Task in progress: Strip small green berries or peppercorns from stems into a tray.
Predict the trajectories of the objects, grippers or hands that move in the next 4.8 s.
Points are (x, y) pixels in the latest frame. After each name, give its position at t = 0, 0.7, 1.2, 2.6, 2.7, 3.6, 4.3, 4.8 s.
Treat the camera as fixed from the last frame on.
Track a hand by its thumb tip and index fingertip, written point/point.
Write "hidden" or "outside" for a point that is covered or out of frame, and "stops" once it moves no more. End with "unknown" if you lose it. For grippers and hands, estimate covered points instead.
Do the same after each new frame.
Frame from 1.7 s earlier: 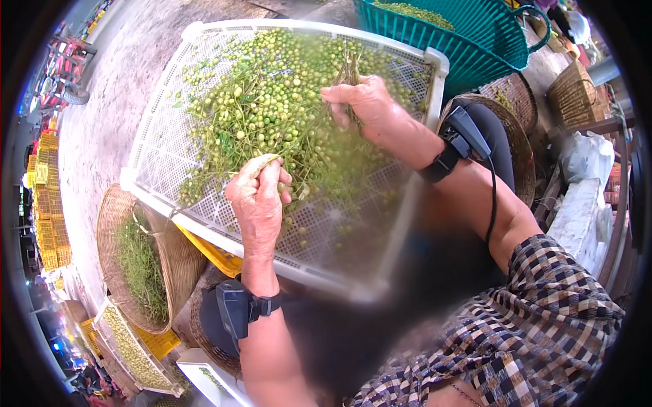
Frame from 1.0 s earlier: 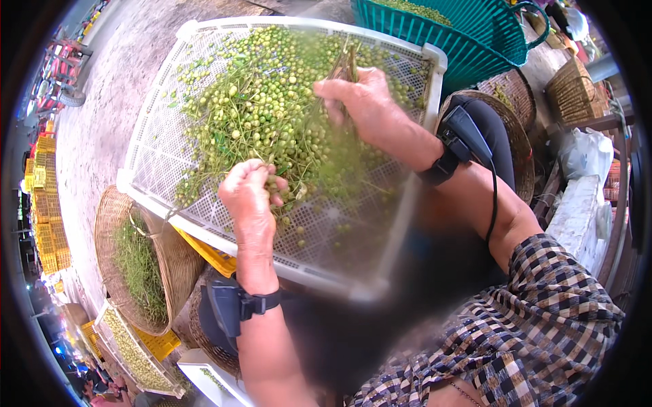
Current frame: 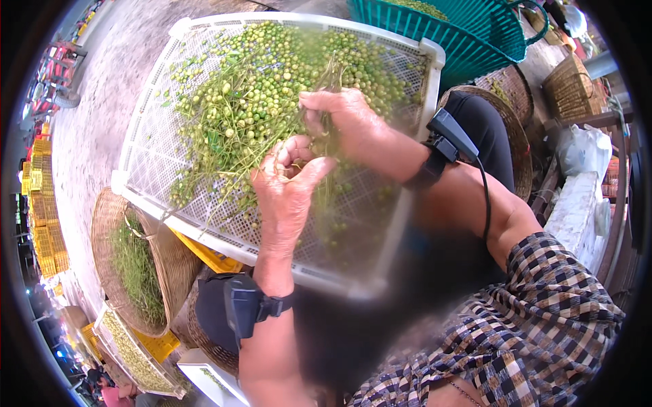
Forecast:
bunch of stripped green stems: (328, 142) (346, 115) (326, 149) (356, 160) (356, 160) (355, 131) (317, 172) (345, 140)
left hand: (320, 157)/(311, 140) (250, 161)/(259, 154) (303, 155)/(292, 141) (286, 185)/(284, 184) (285, 184)/(283, 184) (202, 184)/(218, 192) (258, 190)/(258, 185) (248, 186)/(253, 187)
right hand: (305, 99)/(311, 112) (334, 50)/(339, 62) (306, 118)/(304, 119) (344, 157)/(348, 148) (345, 155)/(348, 147) (324, 116)/(330, 109) (281, 172)/(285, 160) (319, 124)/(334, 125)

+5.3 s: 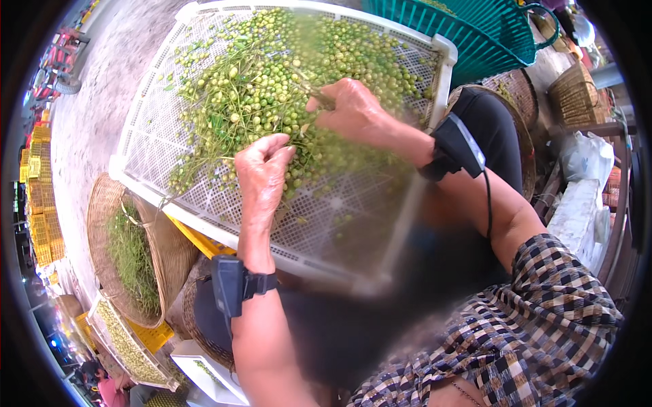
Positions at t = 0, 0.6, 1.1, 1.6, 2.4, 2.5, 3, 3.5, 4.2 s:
bunch of stripped green stems: (346, 127) (358, 117) (361, 117) (365, 114) (391, 98) (385, 100) (379, 113) (368, 116) (359, 122)
left hand: (293, 144)/(286, 133) (302, 140)/(307, 145) (320, 153)/(324, 146) (315, 158)/(315, 159) (238, 128)/(241, 123) (246, 127)/(249, 123) (305, 150)/(298, 148) (289, 141)/(288, 147) (313, 178)/(303, 184)
right hand: (323, 109)/(321, 107) (327, 108)/(334, 105) (342, 104)/(342, 101) (349, 100)/(348, 98) (370, 68)/(373, 70) (368, 74)/(374, 78) (358, 96)/(367, 104) (333, 99)/(341, 105) (334, 99)/(347, 107)

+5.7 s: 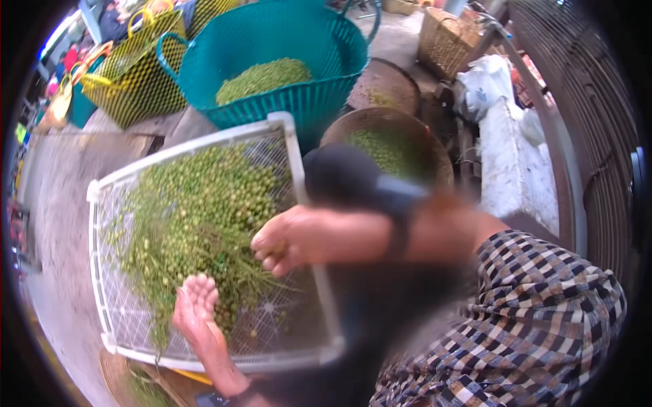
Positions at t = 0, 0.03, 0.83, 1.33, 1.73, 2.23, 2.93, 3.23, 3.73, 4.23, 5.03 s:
bunch of stripped green stems: (226, 254) (226, 254) (242, 248) (250, 234) (245, 264) (241, 270) (235, 276) (240, 254) (243, 229) (236, 244) (241, 225)
left hand: (180, 288)/(191, 276) (185, 287)/(193, 280) (245, 278)/(243, 283) (234, 290)/(234, 286) (221, 289)/(226, 287) (225, 284)/(227, 277) (223, 276)/(228, 267) (231, 282)/(238, 289) (226, 294)/(228, 293) (225, 281)/(231, 277) (224, 296)/(211, 277)
right hand: (271, 241)/(264, 244) (286, 234)/(276, 236) (217, 222)/(226, 206) (221, 212)/(229, 213) (209, 258)/(230, 258) (200, 254)/(216, 256) (192, 244)/(198, 254) (201, 214)/(203, 220) (210, 180)/(212, 187) (204, 197)/(203, 203) (210, 175)/(210, 176)

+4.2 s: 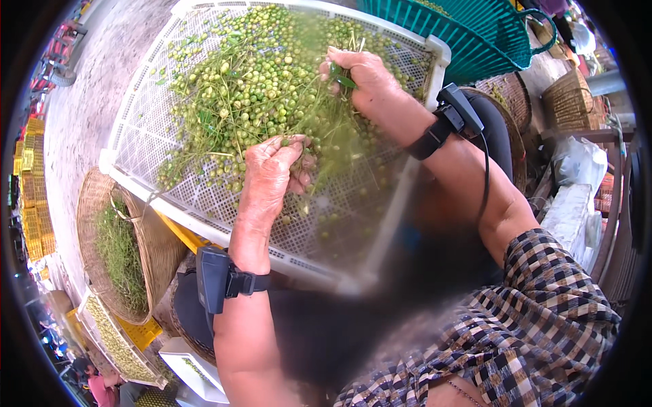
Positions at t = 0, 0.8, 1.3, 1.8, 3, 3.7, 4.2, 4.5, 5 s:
bunch of stripped green stems: (341, 112) (354, 98) (333, 133) (341, 118) (353, 102) (361, 117) (358, 123) (376, 101) (291, 134)
left hand: (304, 142)/(309, 143) (282, 161)/(279, 135) (301, 139)/(307, 129) (289, 134)/(295, 131) (295, 139)/(304, 131) (324, 151)/(327, 139) (322, 141)/(327, 130) (305, 142)/(305, 134) (309, 164)/(309, 143)
right hand: (333, 50)/(327, 56) (350, 37)/(347, 39) (317, 61)/(312, 67) (328, 48)/(328, 53) (342, 35)/(345, 43) (342, 30)/(350, 51) (334, 39)/(343, 61) (364, 16)/(370, 35) (287, 68)/(274, 90)

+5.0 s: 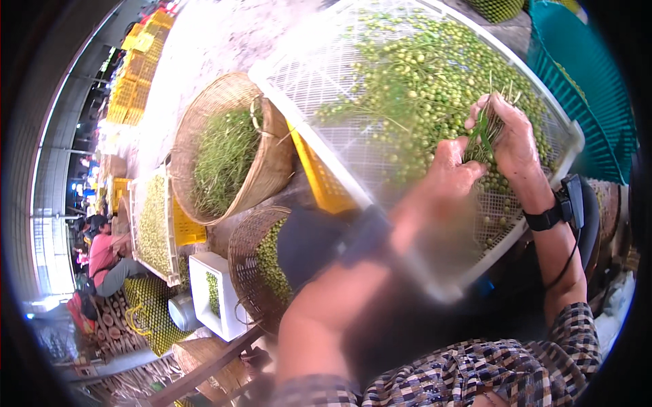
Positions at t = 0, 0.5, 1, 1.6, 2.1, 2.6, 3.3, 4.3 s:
bunch of stripped green stems: (479, 142) (216, 101) hidden hidden hidden hidden hidden hidden
short stem scrap: hidden hidden hidden hidden (244, 122) (389, 159) (386, 154) hidden
left hand: (479, 170)/(483, 156) (215, 107)/(191, 90) (311, 117)/(308, 108) (278, 130)/(282, 133) (248, 129)/(252, 126) (392, 165)/(392, 161) (385, 156)/(380, 156) (281, 138)/(287, 130)
right hand: (498, 97)/(482, 106) (498, 112)/(487, 110) (465, 140)/(469, 147) (452, 167)/(447, 163) (468, 142)/(467, 122) (432, 169)/(435, 161) (456, 154)/(468, 162) (447, 185)/(445, 185)

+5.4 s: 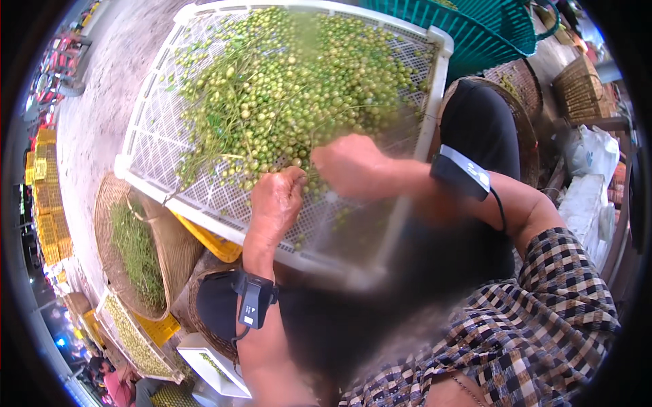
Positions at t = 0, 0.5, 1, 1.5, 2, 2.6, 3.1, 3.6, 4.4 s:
thin green berry sprig: hidden (312, 149) (310, 142) (308, 134) (306, 125) (304, 132) (308, 130) (307, 132) (342, 55)
left hand: (298, 178)/(297, 176) (303, 178)/(303, 160) (295, 176)/(294, 177) (279, 167)/(271, 153) (299, 148)/(297, 135) (286, 150)/(291, 151) (287, 153)/(293, 157) (298, 154)/(301, 153) (299, 161)/(301, 171)
right hand: (337, 172)/(337, 169) (337, 155)/(340, 154) (331, 142)/(334, 142) (318, 118)/(314, 117) (306, 124)/(312, 136) (305, 132)/(314, 143) (313, 131)/(330, 144) (310, 130)/(327, 144) (343, 56)/(352, 72)

